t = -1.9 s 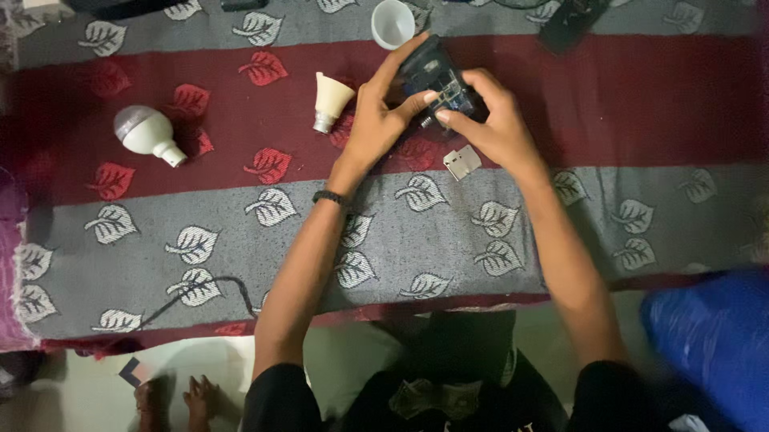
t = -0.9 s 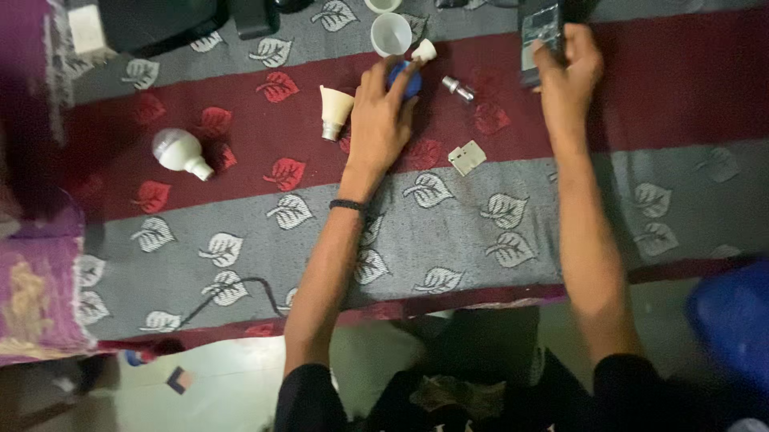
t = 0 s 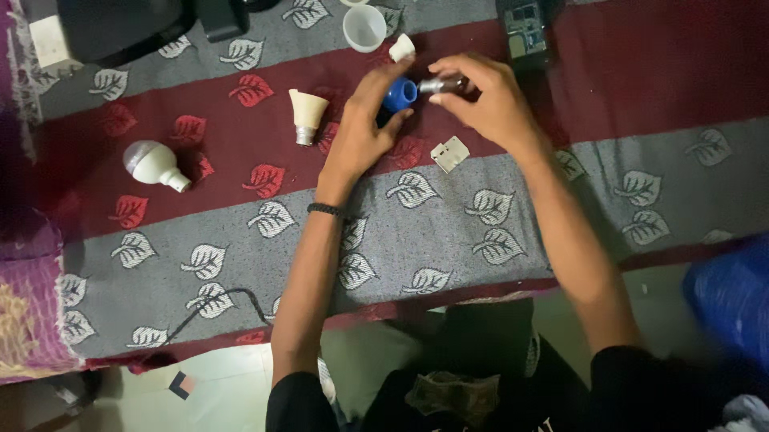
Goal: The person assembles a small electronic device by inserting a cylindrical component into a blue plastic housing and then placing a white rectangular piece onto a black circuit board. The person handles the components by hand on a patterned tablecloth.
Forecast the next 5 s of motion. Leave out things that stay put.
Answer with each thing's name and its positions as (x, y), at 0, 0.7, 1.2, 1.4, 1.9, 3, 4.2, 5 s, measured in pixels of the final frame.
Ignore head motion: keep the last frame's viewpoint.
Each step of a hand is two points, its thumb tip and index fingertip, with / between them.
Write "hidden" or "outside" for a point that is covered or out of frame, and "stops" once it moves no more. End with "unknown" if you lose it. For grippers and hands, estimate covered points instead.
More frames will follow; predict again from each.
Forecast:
black phone with exposed circuit board: (524, 29) (524, 29) (524, 29) (524, 29) (524, 29) (510, 33) (463, 69) (463, 69)
small clear bulb with metal base: (442, 85) (439, 83) (439, 90) (436, 90) (467, 65) (427, 105) stops
silvery-white rectangular plate: (449, 154) (449, 154) (449, 154) (449, 154) (449, 154) (432, 112) (434, 96) (464, 77)
left hand: (411, 116)/(409, 63) (427, 118)/(418, 79) (426, 122)/(420, 84) (426, 121)/(416, 82) (401, 111)/(413, 78) (419, 120)/(418, 113) (416, 110)/(417, 96) (411, 104)/(414, 92)
right hand: (438, 99)/(439, 71) (435, 100)/(431, 74) (434, 104)/(430, 80) (433, 103)/(437, 78) (466, 69)/(464, 40) (490, 71)/(526, 9) (453, 97)/(450, 76) (477, 71)/(476, 66)

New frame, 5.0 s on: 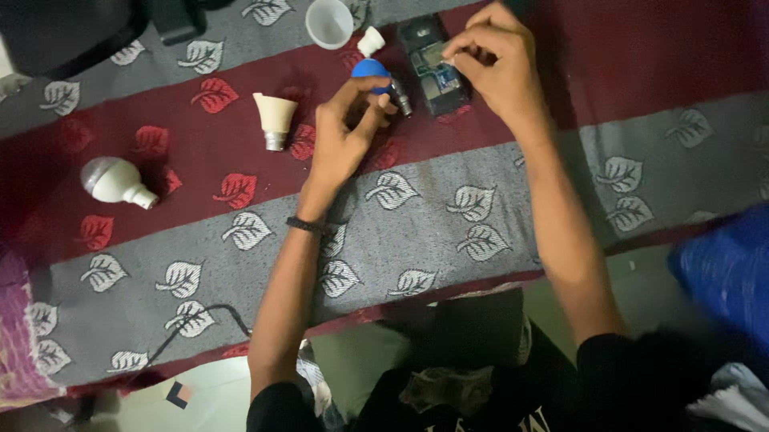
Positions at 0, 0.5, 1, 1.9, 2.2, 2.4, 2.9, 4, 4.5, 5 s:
silvery-white rectangular plate: (440, 62) (449, 43) (454, 54) (431, 55) (414, 119) (401, 105) (439, 42) (414, 111) (401, 94) (479, 29)
left hand: (384, 97)/(387, 83) (390, 99)/(392, 85) (390, 100)/(393, 86) (389, 101)/(393, 87) (391, 107)/(408, 99) (389, 105)/(391, 86) (390, 101)/(371, 64) (411, 116)/(411, 100) (393, 103)/(391, 98) (385, 98)/(391, 92)
right hand: (453, 54)/(451, 49) (463, 40)/(462, 36) (457, 49)/(460, 32) (443, 53)/(442, 43) (429, 111)/(425, 104) (424, 94)/(406, 73) (450, 46)/(445, 29) (418, 91)/(410, 55) (417, 91)/(418, 85) (500, 16)/(497, 23)

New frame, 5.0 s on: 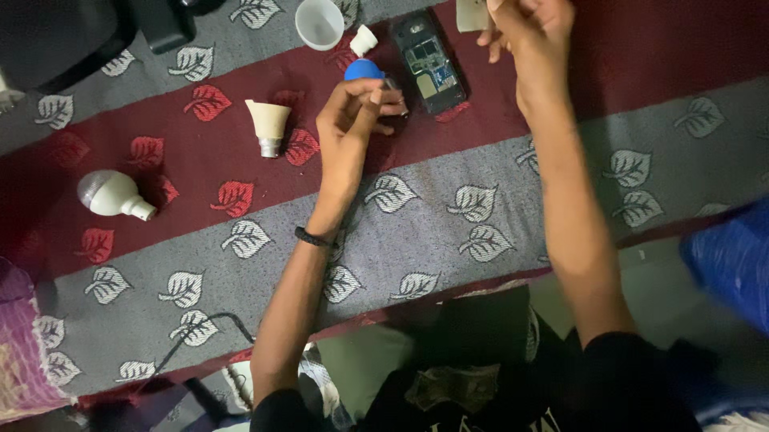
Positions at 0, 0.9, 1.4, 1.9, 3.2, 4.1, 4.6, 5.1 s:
silvery-white rectangular plate: (472, 14) (458, 27) (436, 52) (444, 36) (416, 66) (437, 40) (423, 56) (420, 57)
right hand: outside/(492, 7) (461, 26)/(459, 19) (441, 47)/(445, 26) (450, 42)/(443, 21) (424, 84)/(416, 49) (445, 42)/(452, 44) (435, 71)/(432, 53) (450, 67)/(418, 48)

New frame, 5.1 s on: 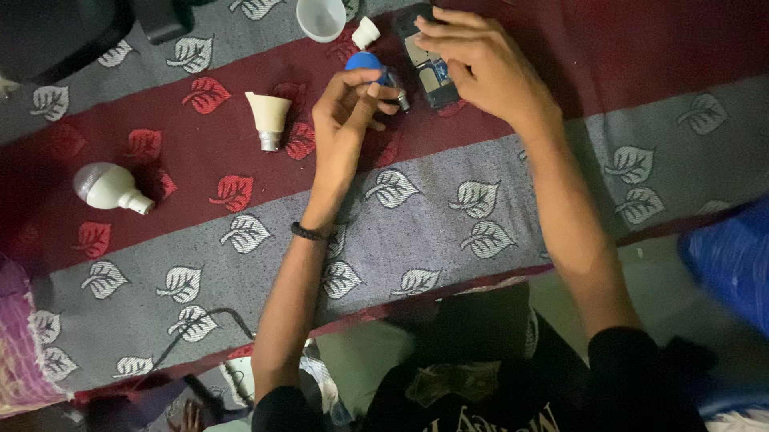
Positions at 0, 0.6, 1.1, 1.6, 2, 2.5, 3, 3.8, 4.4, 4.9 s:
silvery-white rectangular plate: (422, 49) (430, 53) (446, 57) (430, 55) (409, 84) (402, 83) (442, 41) (432, 62) (436, 65) (430, 59)
left hand: (373, 87)/(378, 74) (374, 89)/(379, 75) (374, 88)/(378, 76) (374, 90)/(377, 78) (396, 98)/(399, 89) (388, 96)/(392, 89) (384, 93)/(395, 83) (380, 90)/(396, 83) stops
right hand: (453, 59)/(420, 40) (439, 51)/(427, 29) (449, 28)/(437, 26) (437, 30)/(437, 16) (415, 64)/(415, 40) (419, 69)/(411, 56) (462, 26)/(460, 28) (443, 57)/(438, 32) (435, 86)/(432, 55) (432, 78)/(440, 57)

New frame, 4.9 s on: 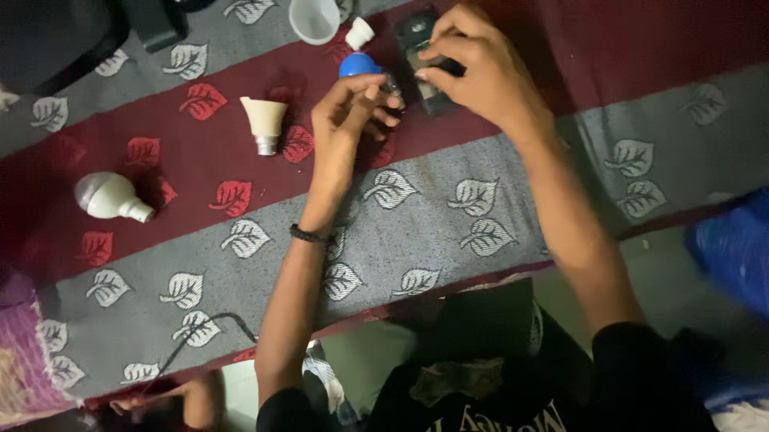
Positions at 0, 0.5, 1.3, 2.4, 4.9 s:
black phone with exposed circuit board: (427, 62) (427, 62) (427, 62) (427, 62) (439, 137)
silvery-white rectangular plate: (422, 59) (424, 62) (412, 59) (412, 56) (433, 133)
left hand: (370, 88)/(383, 81) (374, 92)/(385, 83) (375, 92)/(386, 82) (372, 94)/(384, 83) (434, 152)/(418, 125)
right hand: (424, 77)/(431, 57) (428, 77)/(435, 63) (424, 75)/(430, 63) (419, 71)/(429, 63) (431, 75)/(440, 81)

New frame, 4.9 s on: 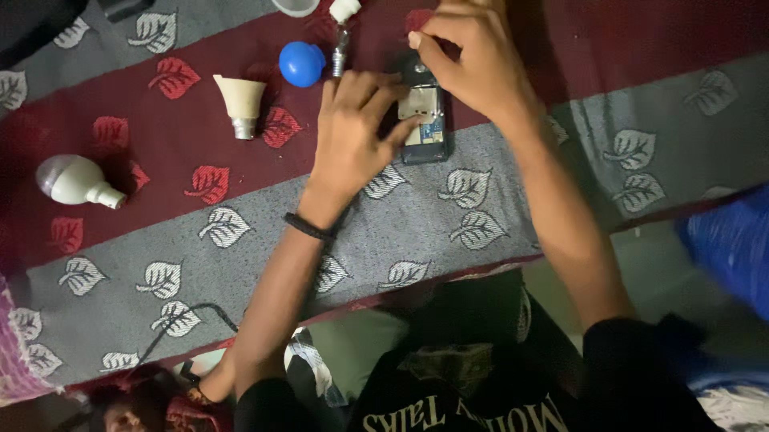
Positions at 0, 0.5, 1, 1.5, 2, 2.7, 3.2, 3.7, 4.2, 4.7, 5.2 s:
silvery-white rectangular plate: (418, 103) (426, 100) (429, 100) (423, 104) (431, 102) (433, 103) (433, 105) (429, 105) (427, 103) stops
left hand: (419, 124)/(402, 95) (430, 121)/(416, 83) (415, 131)/(405, 77) (412, 121)/(406, 101) (417, 126)/(416, 105) (417, 135)/(423, 108) (416, 136)/(425, 112) (421, 124)/(409, 98) (409, 122)/(405, 110) (398, 114)/(393, 85) (410, 122)/(397, 82)

